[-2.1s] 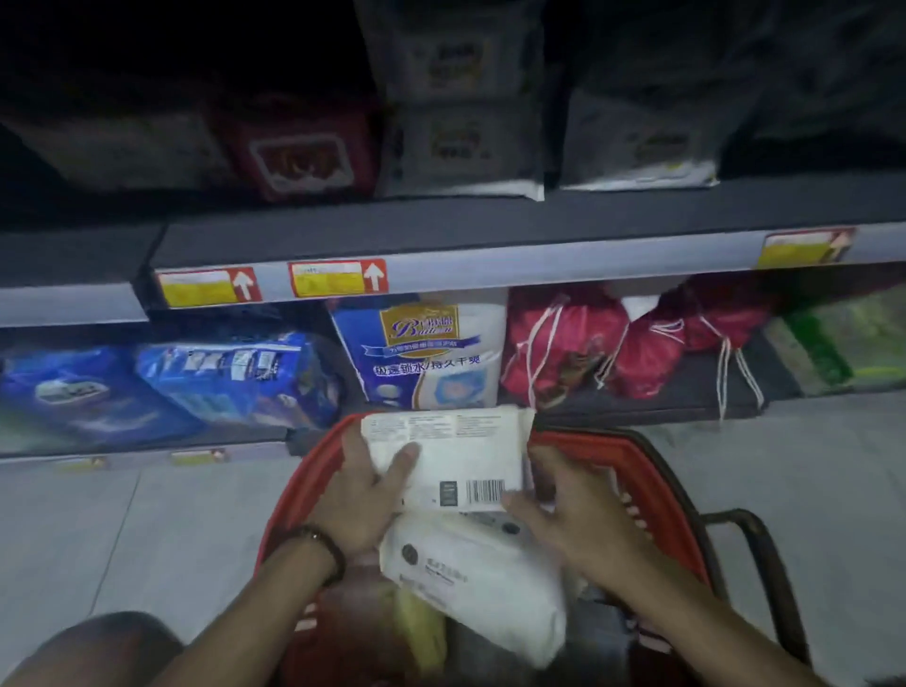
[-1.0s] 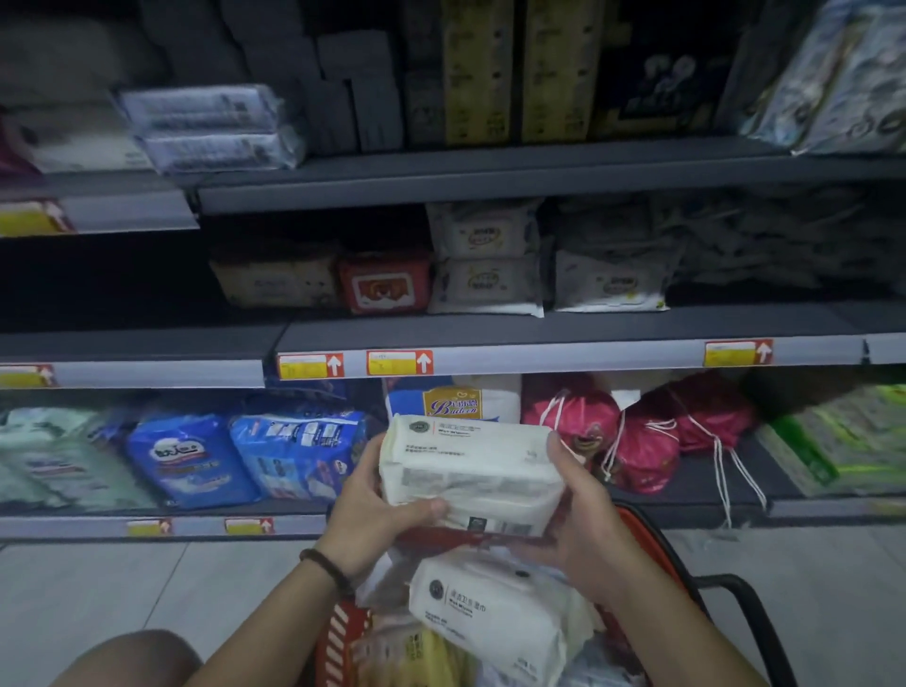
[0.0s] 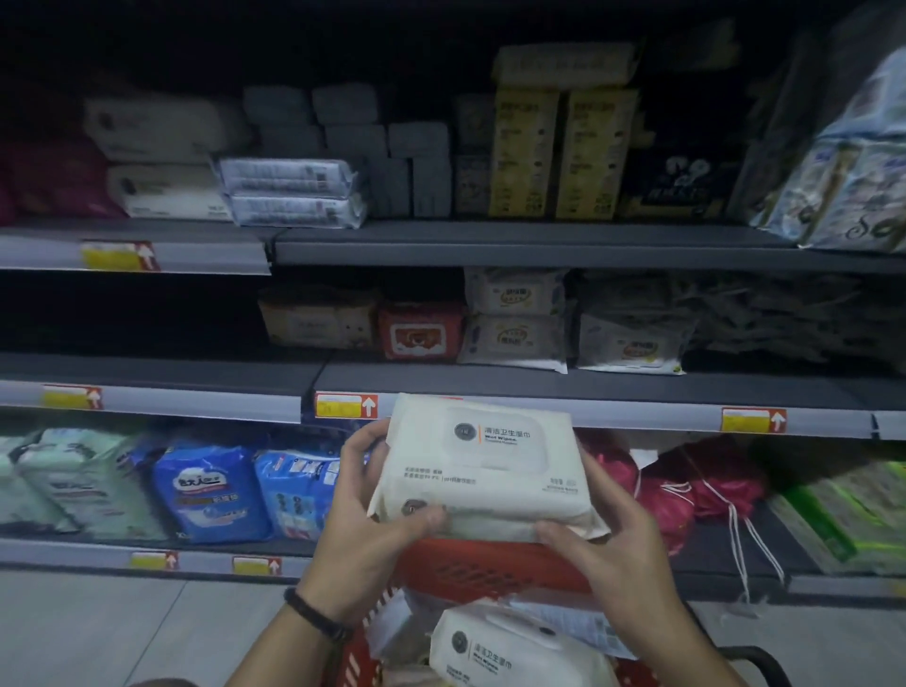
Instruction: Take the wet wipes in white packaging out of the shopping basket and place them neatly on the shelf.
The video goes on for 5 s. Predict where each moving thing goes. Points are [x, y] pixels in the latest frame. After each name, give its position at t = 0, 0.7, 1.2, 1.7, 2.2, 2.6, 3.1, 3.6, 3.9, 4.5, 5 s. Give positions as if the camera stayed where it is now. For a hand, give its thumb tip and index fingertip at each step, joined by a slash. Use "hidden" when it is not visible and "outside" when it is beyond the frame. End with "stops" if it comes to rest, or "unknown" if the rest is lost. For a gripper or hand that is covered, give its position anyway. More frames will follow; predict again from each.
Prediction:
white wet wipes pack: [484, 467] [365, 388] [248, 278] [210, 216] [201, 221] [180, 199] stops
white wet wipes pack: [517, 652] hidden hidden hidden hidden hidden [521, 671] [520, 646] [513, 572] [478, 492] [201, 200]
left hand: [449, 525]/[405, 425] [200, 412]/[251, 381] [43, 206]/[45, 235] [154, 261]/[66, 202] [182, 274]/[108, 214] [402, 487]/[408, 471] [500, 672]/[465, 623] [509, 652]/[475, 616] [470, 544]/[462, 533] [405, 517]/[387, 454] [21, 169]/outside
right hand: [534, 534]/[561, 442] [299, 443]/[320, 360] [102, 341]/[209, 188] [86, 173]/[169, 172] [120, 208]/[189, 184] [389, 448]/[393, 435] [577, 658]/[595, 651] outside/[571, 635] [549, 657]/[573, 546] [525, 549]/[549, 460] [196, 171]/[211, 104]

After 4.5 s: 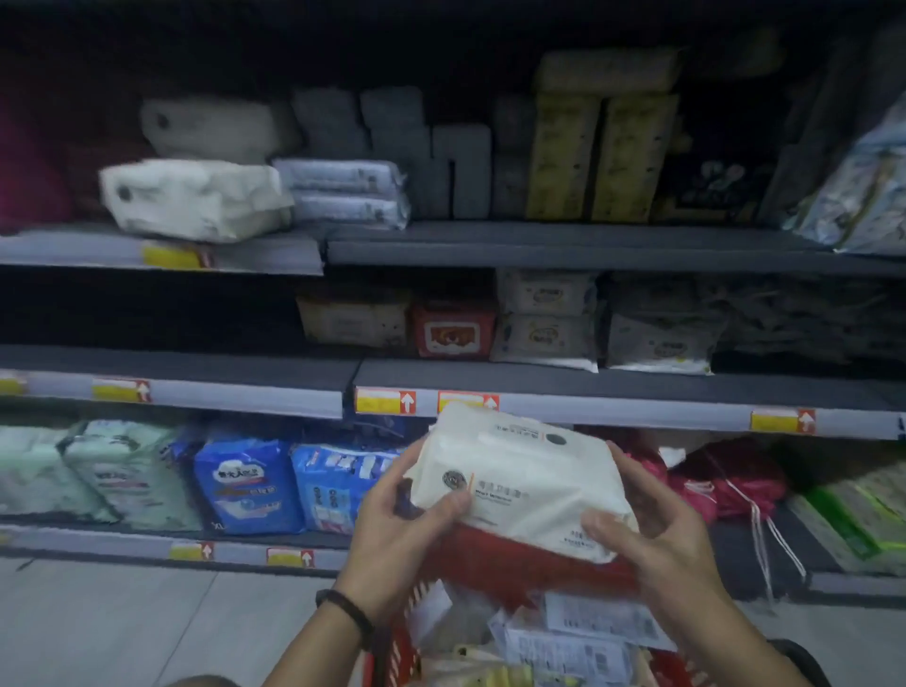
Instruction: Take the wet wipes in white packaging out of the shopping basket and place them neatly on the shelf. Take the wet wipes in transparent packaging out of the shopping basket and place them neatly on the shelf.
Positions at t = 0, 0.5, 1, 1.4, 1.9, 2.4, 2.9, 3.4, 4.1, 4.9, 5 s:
white wet wipes pack: [521, 482] [249, 192] [193, 148] [180, 135] stops
transparent wet wipes pack: [609, 619] [609, 619] [609, 619] [609, 619] [609, 619] [597, 606] [571, 553] [521, 532] [492, 504] [538, 470] [543, 451]
transparent wet wipes pack: [569, 656] [569, 656] [569, 656] [569, 656] [569, 656] [569, 656] [569, 656] [561, 627] [618, 506] [595, 444] [600, 421]
left hand: [472, 501]/[445, 443] [138, 173]/[83, 122] [111, 131]/[82, 106] [172, 201]/[100, 146] [534, 547]/[532, 546] [553, 649]/[542, 619] [550, 534]/[538, 540] [499, 521]/[489, 502] [473, 475]/[443, 460] [518, 439]/[495, 429] [542, 436]/[482, 411]
right hand: [583, 533]/[600, 451] [282, 174]/[295, 111] [215, 120]/[224, 89] [272, 193]/[272, 176] [615, 548]/[610, 544] [638, 655]/[631, 594] [616, 584]/[609, 517] [577, 669]/[600, 615] [650, 540]/[681, 498] [613, 498]/[644, 441] [614, 476]/[651, 426]

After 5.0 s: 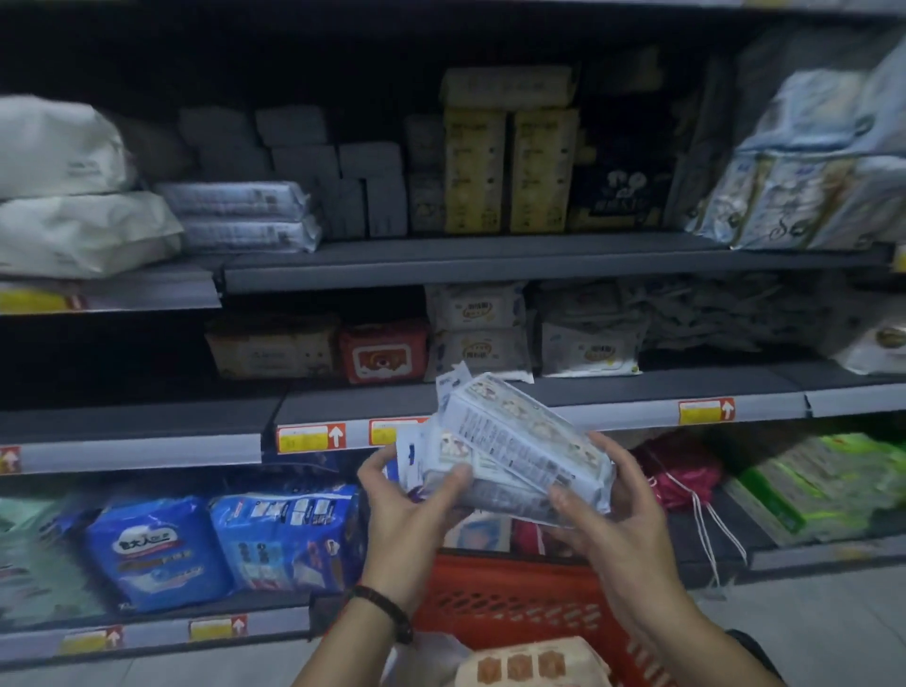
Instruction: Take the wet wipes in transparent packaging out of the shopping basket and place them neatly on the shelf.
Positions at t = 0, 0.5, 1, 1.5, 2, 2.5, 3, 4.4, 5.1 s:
transparent wet wipes pack: [470, 482] [313, 259] [205, 169] [211, 168] stops
transparent wet wipes pack: [527, 442] [360, 210] [222, 119] [200, 117] [210, 121] stops
transparent wet wipes pack: outside outside outside outside outside outside outside [546, 577] [485, 580]
transparent wet wipes pack: hidden hidden hidden hidden hidden hidden hidden outside [602, 680]
left hand: [471, 464]/[411, 442] [317, 266]/[260, 223] [223, 214]/[116, 148] [262, 232]/[174, 164] [348, 305]/[346, 284] [478, 671]/[476, 641] outside [509, 575]/[509, 570] [455, 565]/[445, 558]
right hand: [550, 497]/[583, 438] [378, 258]/[415, 196] [226, 134]/[271, 113] [184, 109]/[274, 119] [340, 289]/[355, 285] outside/[570, 651] outside [572, 582]/[571, 599] [585, 637]/[591, 615]

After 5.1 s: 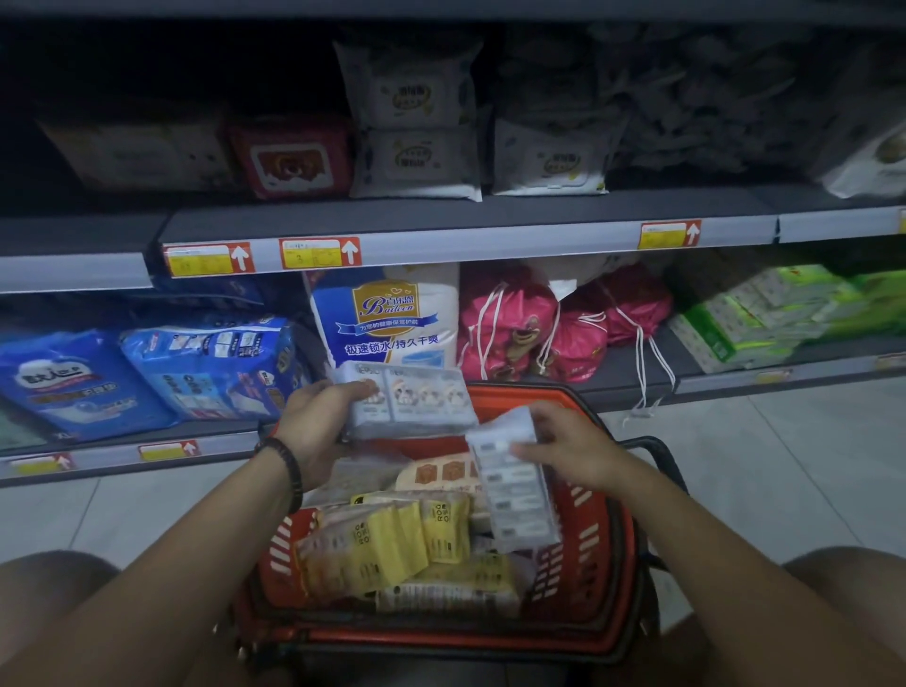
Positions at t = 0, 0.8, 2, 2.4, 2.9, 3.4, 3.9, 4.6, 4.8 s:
transparent wet wipes pack: [408, 401] [469, 430] [423, 419] [422, 394] [339, 187] outside outside outside outside
transparent wet wipes pack: [512, 479] [487, 350] [452, 375] [440, 333] [375, 75] outside outside outside outside
left hand: [377, 388]/[370, 383] [399, 351]/[445, 375] [425, 339]/[430, 370] [423, 338]/[410, 340] [327, 202]/[240, 90] outside outside [381, 446]/[376, 442] [370, 466]/[367, 455]
right hand: [507, 446]/[516, 429] [544, 351]/[540, 311] [481, 355]/[503, 324] [475, 396]/[491, 343] [439, 156]/[505, 56] outside outside [462, 442]/[457, 436] [433, 485]/[437, 477]

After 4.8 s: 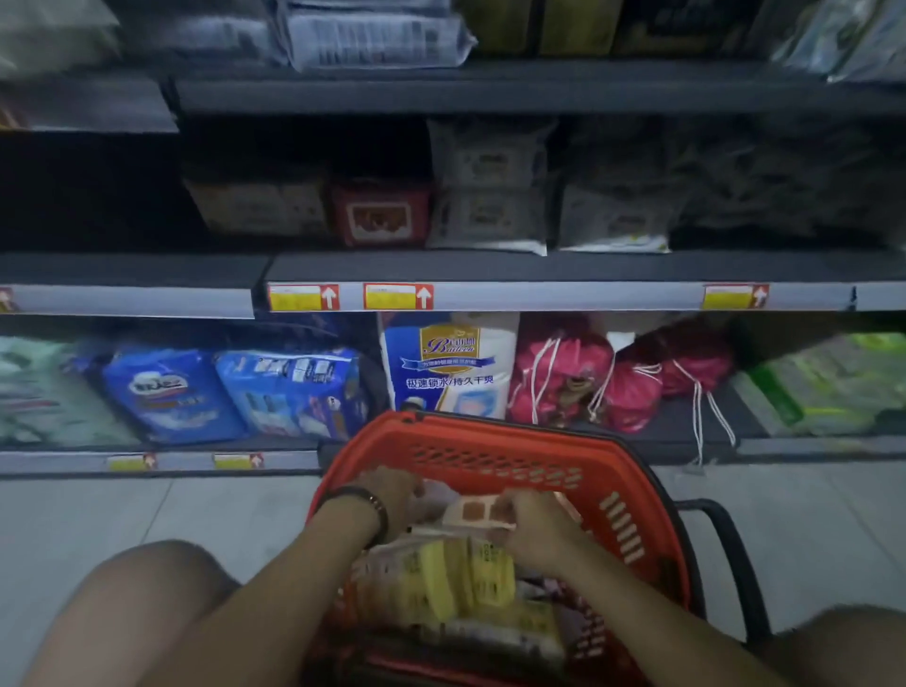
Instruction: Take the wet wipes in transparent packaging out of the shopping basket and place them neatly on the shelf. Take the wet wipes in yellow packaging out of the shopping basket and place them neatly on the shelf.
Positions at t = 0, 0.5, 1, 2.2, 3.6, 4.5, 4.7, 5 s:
transparent wet wipes pack: [433, 500] [376, 499] [437, 461] [463, 355] outside hidden hidden hidden
yellow wet wipes packs: [411, 582] [411, 582] [411, 582] [411, 582] [411, 582] [411, 582] [435, 581] [443, 588]
left hand: [428, 501]/[424, 489] [356, 466]/[368, 454] [406, 404]/[403, 434] [424, 340]/[398, 296] outside [443, 582]/[456, 525] [415, 599]/[457, 532] [409, 619]/[458, 532]
right hand: [486, 526]/[489, 518] [386, 522]/[385, 484] [458, 471]/[434, 438] [504, 394]/[543, 352] outside [501, 565]/[506, 535] [475, 582]/[480, 545] [476, 589]/[480, 544]

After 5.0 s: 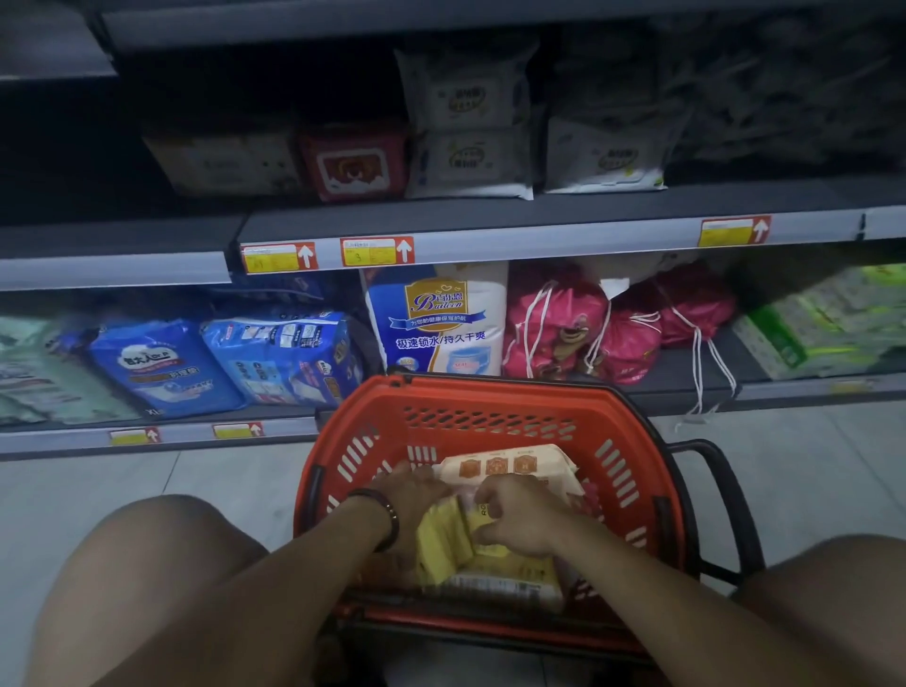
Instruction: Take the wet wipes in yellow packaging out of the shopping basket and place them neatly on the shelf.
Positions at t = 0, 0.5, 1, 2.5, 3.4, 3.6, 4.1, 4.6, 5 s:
yellow wet wipes packs: [442, 538] [446, 493] [495, 380] [511, 322] outside outside outside outside outside
left hand: [406, 567]/[453, 485] [483, 432]/[477, 391] [466, 428]/[424, 328] [482, 370]/[437, 275] outside outside outside outside [449, 432]/[443, 428]
right hand: [469, 536]/[474, 495] [474, 479]/[479, 428] [531, 402]/[550, 349] [646, 259]/[592, 272] outside outside outside outside [538, 416]/[537, 410]

